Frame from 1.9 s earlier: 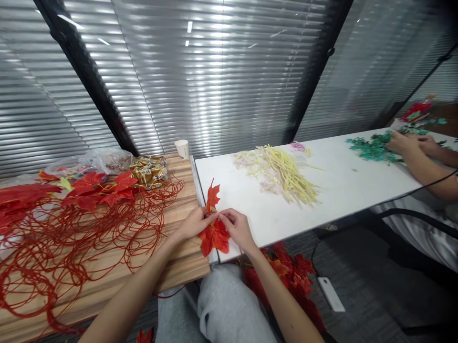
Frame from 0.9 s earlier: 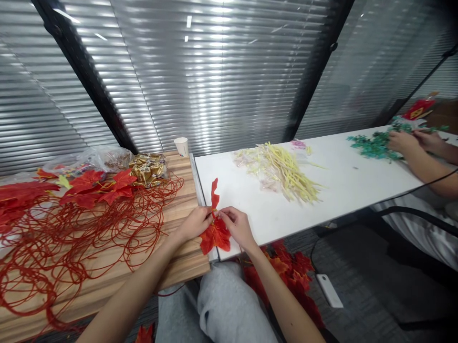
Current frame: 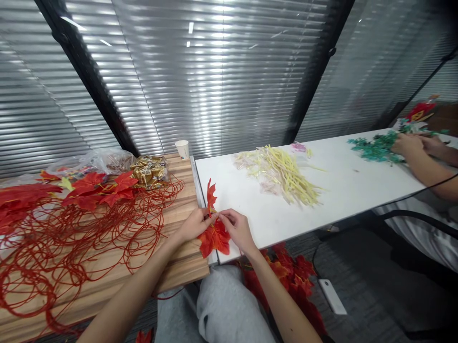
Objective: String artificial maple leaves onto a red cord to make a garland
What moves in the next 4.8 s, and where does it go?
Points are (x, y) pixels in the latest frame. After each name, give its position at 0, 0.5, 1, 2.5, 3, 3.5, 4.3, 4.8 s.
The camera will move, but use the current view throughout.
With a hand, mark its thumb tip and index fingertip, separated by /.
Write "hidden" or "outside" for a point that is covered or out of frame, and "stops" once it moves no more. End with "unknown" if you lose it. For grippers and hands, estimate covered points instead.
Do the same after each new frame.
left hand: (219, 215)/(216, 222) (219, 216)/(217, 221) (219, 215)/(217, 222) (218, 213)/(218, 217) (217, 217)/(214, 214) (221, 224)/(218, 221) (222, 222)/(224, 227) (223, 223)/(222, 228)

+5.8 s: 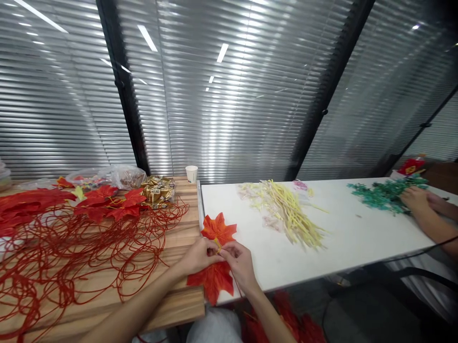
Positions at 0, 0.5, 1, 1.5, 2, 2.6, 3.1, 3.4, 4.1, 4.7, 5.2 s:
red artificial maple leaf sprig: (216, 257) (217, 256) (216, 260) (217, 257) (215, 255) (217, 258) (215, 255) (217, 252) (219, 248) (222, 253) (223, 251)
left hand: (225, 258)/(219, 263) (226, 254)/(221, 260) (226, 259)/(222, 262) (225, 251)/(223, 257) (224, 249)/(221, 255) (224, 250)/(222, 256) (223, 245)/(223, 251) (221, 243)/(225, 248) (217, 247)/(223, 249) (215, 251)/(220, 249) (214, 249)/(218, 248)
right hand: (221, 250)/(222, 251) (223, 247)/(224, 250) (223, 249)/(224, 251) (228, 246)/(228, 245) (226, 248)/(223, 248) (231, 244)/(228, 245) (231, 243)/(228, 247) (225, 247)/(224, 247) (222, 250)/(220, 253) (221, 250)/(221, 258) (225, 248)/(223, 253)

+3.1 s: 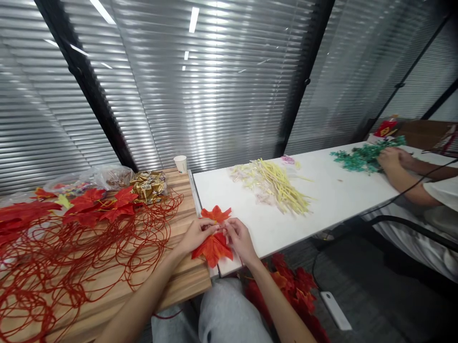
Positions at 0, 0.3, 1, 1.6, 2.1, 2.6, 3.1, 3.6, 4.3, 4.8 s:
left hand: (220, 227)/(221, 233) (217, 226)/(222, 229) (214, 229)/(220, 230) (214, 233)/(217, 231) stops
right hand: (227, 224)/(225, 228) (222, 228)/(221, 229) (220, 231)/(218, 235) (219, 232)/(219, 239) (222, 229)/(221, 234) (222, 229)/(221, 228) (220, 232)/(220, 233) (222, 231)/(223, 231) (222, 231)/(222, 229) (220, 234)/(217, 234)

